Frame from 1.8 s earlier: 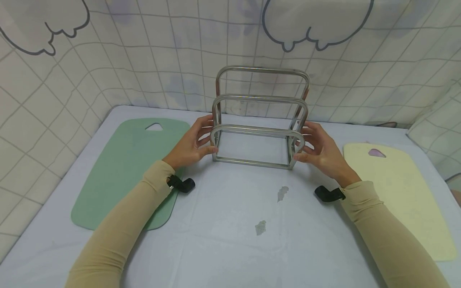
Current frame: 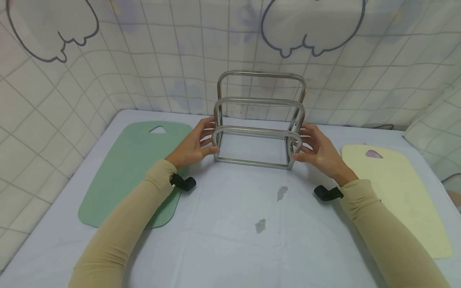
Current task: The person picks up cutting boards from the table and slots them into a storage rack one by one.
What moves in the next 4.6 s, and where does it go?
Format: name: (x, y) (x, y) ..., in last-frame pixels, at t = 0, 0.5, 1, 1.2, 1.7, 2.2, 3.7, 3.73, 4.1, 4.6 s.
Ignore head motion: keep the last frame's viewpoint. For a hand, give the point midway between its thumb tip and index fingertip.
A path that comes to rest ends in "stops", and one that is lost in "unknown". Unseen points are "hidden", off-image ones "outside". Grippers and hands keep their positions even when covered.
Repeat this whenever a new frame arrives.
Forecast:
left hand: (219, 135) (219, 137) (212, 137) (207, 136) (197, 134) (182, 129) (142, 134) (142, 135) (138, 137) (133, 141)
right hand: (290, 141) (290, 141) (293, 136) (297, 131) (306, 123) (312, 118) (239, 142) (237, 144) (221, 153) (202, 161)

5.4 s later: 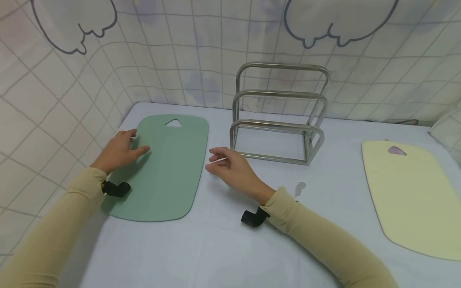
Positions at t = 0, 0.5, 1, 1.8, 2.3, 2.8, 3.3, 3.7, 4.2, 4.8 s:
left hand: (146, 138) (144, 140) (142, 143) (138, 146) stops

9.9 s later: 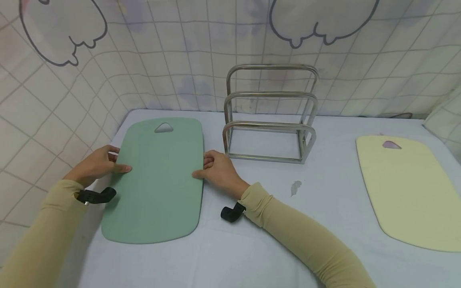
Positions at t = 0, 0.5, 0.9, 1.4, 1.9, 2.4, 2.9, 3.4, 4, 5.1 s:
green cutting board: (156, 176) (156, 176) (155, 176) (155, 173) (154, 172) (153, 169) (149, 168) (147, 166) (145, 165) (143, 161)
left hand: (129, 160) (128, 159) (127, 159) (125, 157) (124, 154) (121, 152) (116, 152) (113, 150) (109, 148) (105, 143)
right hand: (198, 167) (199, 166) (198, 165) (198, 163) (197, 158) (196, 154) (192, 154) (191, 153) (189, 152) (188, 147)

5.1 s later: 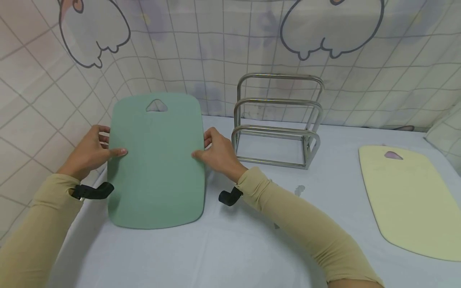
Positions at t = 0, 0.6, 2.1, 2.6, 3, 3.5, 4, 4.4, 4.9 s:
green cutting board: (156, 158) (155, 156) (153, 150) (152, 148) (152, 146) (150, 143) (150, 141) (150, 139) (149, 136)
left hand: (122, 140) (119, 137) (114, 131) (112, 129) (111, 127) (109, 125) (108, 124) stops
right hand: (199, 147) (199, 144) (198, 137) (197, 135) (197, 133) (197, 131) (196, 129) (197, 128) (197, 126)

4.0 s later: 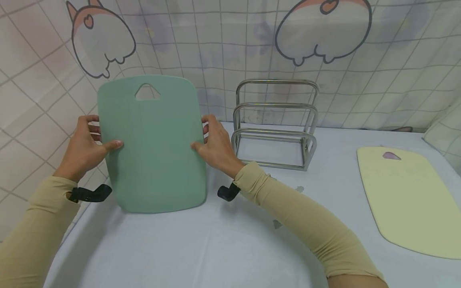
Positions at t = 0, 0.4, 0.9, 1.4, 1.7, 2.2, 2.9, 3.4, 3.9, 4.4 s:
green cutting board: (153, 145) (153, 143) (153, 140) (153, 136) (152, 135) (153, 131) (153, 125) (152, 122) (152, 120) (152, 118)
left hand: (115, 129) (114, 128) (114, 126) (113, 125) (112, 124) (112, 121) (114, 117) stops
right hand: (197, 133) (198, 131) (198, 130) (198, 127) (198, 126) (199, 124) (199, 119) stops

